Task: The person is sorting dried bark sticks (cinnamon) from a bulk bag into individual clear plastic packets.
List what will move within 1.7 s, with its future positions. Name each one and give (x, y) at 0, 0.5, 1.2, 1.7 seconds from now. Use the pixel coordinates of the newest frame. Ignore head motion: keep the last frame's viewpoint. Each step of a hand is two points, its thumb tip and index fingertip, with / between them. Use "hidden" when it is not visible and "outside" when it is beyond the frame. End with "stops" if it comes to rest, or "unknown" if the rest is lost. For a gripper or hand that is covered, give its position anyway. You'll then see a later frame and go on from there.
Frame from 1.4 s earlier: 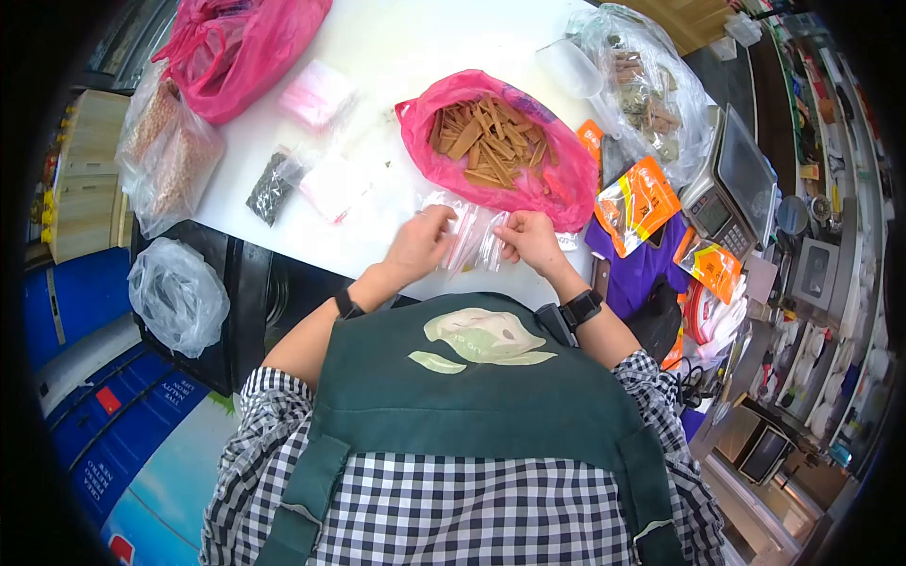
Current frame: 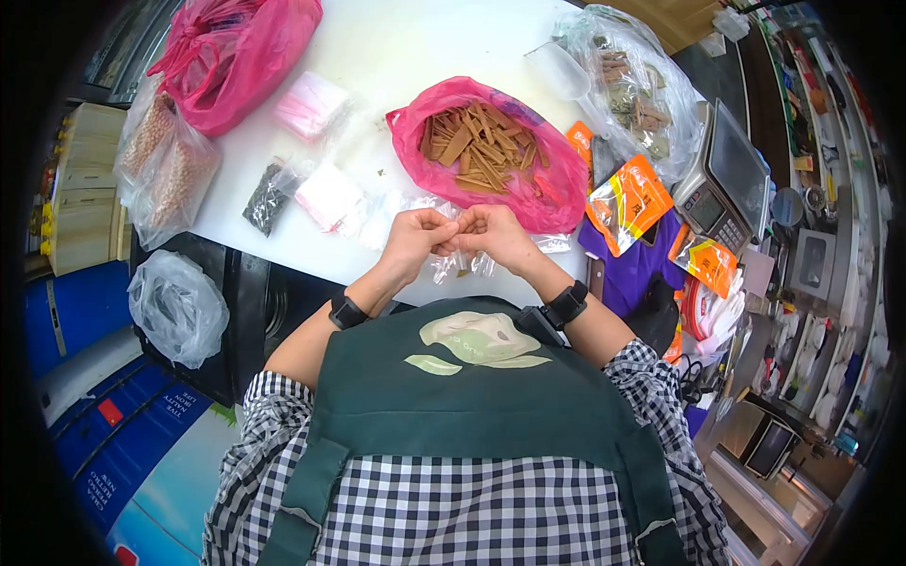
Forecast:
left hand: (454, 224)/(453, 230) (448, 233)/(444, 243) (432, 234)/(431, 224) (440, 233)/(431, 230)

